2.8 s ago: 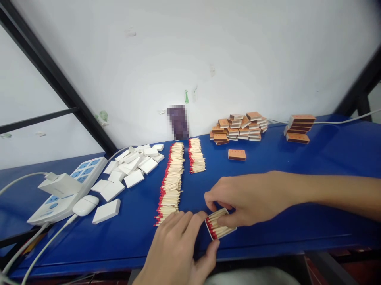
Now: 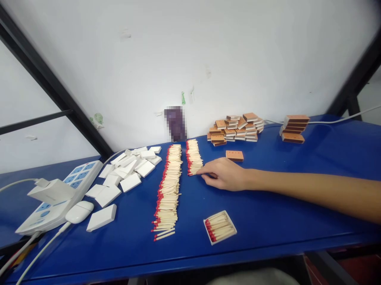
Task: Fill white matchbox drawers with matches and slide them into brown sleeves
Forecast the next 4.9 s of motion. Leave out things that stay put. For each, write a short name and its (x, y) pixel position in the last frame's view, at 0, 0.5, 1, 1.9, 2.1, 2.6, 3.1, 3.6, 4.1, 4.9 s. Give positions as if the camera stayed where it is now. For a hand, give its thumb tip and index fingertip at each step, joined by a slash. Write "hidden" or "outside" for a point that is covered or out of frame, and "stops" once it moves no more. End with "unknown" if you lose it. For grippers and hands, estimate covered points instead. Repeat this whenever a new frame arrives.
small bunch of red-tipped matches: (196, 173) (196, 175) (197, 175) (197, 178) stops
right hand: (205, 177)/(197, 178) (205, 178)/(198, 180) (206, 177)/(205, 182) (205, 178)/(204, 181) (205, 181)/(205, 183) (203, 177)/(197, 179) (204, 180)/(203, 185) (203, 178)/(199, 179) (203, 177)/(201, 179) (203, 178)/(197, 179)

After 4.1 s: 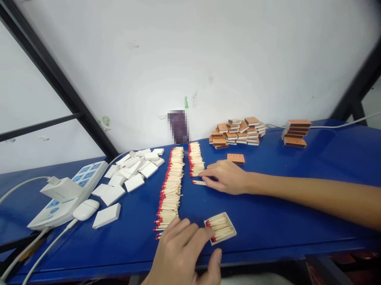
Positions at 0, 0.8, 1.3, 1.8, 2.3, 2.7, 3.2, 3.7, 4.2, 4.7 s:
small bunch of red-tipped matches: (199, 183) (200, 183) (200, 182) (200, 184) (200, 185) (199, 187) (206, 199) (218, 198) (219, 210) (213, 221)
left hand: (211, 244)/(215, 237) (212, 247)/(218, 237) (212, 248)/(217, 238) (212, 247)/(217, 238) (213, 247)/(218, 239) (212, 247)/(218, 238) (213, 244)/(215, 213) (208, 236)/(211, 213) (208, 236)/(207, 209) (214, 239)/(216, 228)
right hand: (205, 179)/(203, 181) (205, 180)/(199, 181) (204, 180)/(198, 180) (205, 181)/(205, 186) (202, 194)/(198, 184) (207, 188)/(205, 191) (214, 198)/(214, 198) (229, 200)/(231, 199) (232, 213)/(233, 211) (223, 221)/(233, 230)

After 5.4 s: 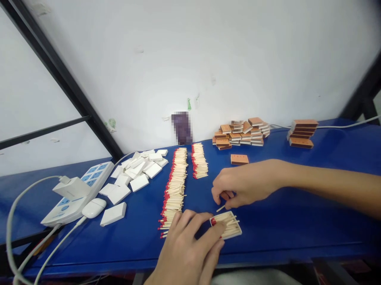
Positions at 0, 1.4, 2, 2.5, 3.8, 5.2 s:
brown matchbox sleeve: (239, 159) (239, 159) (237, 159) (236, 159) (236, 211) (300, 136)
left hand: (216, 238)/(226, 226) (215, 238)/(221, 210) (218, 241)/(228, 230) (218, 240)/(224, 216) (213, 235)/(215, 216) unknown
right hand: (229, 207)/(222, 207) (238, 217)/(243, 225) (235, 183)/(228, 177) (243, 166)/(242, 162) (244, 220)/(246, 211) (299, 142)/(304, 142)

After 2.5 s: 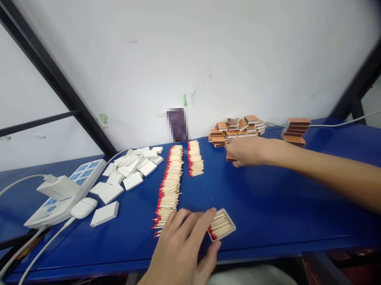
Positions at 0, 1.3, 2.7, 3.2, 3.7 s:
brown matchbox sleeve: (231, 156) (231, 209) (293, 134) (295, 133) (297, 133)
left hand: (213, 238)/(219, 214) (208, 233)/(210, 215) unknown
right hand: (238, 163)/(237, 160) (239, 218)/(240, 209) (292, 139)/(297, 140) (254, 142)/(251, 143) (220, 144)/(216, 142)

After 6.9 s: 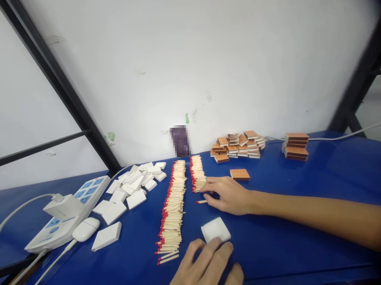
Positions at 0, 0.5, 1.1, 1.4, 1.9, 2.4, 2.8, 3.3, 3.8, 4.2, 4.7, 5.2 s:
left hand: (232, 267)/(237, 265) (237, 276)/(239, 267) (238, 277)/(239, 268) (242, 282)/(240, 270) outside/(241, 273) (240, 281)/(241, 272) outside/(241, 273) outside/(241, 274) stops

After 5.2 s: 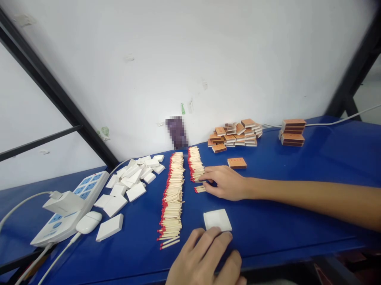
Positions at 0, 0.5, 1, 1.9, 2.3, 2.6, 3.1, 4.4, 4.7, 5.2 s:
right hand: (205, 184)/(201, 186) (205, 184)/(206, 190) (205, 183)/(202, 187) (206, 191)/(202, 194) (209, 194)/(198, 197) (209, 193)/(202, 196) (207, 191)/(203, 195) (205, 187)/(197, 186) (205, 185)/(197, 182) (205, 186)/(199, 186)

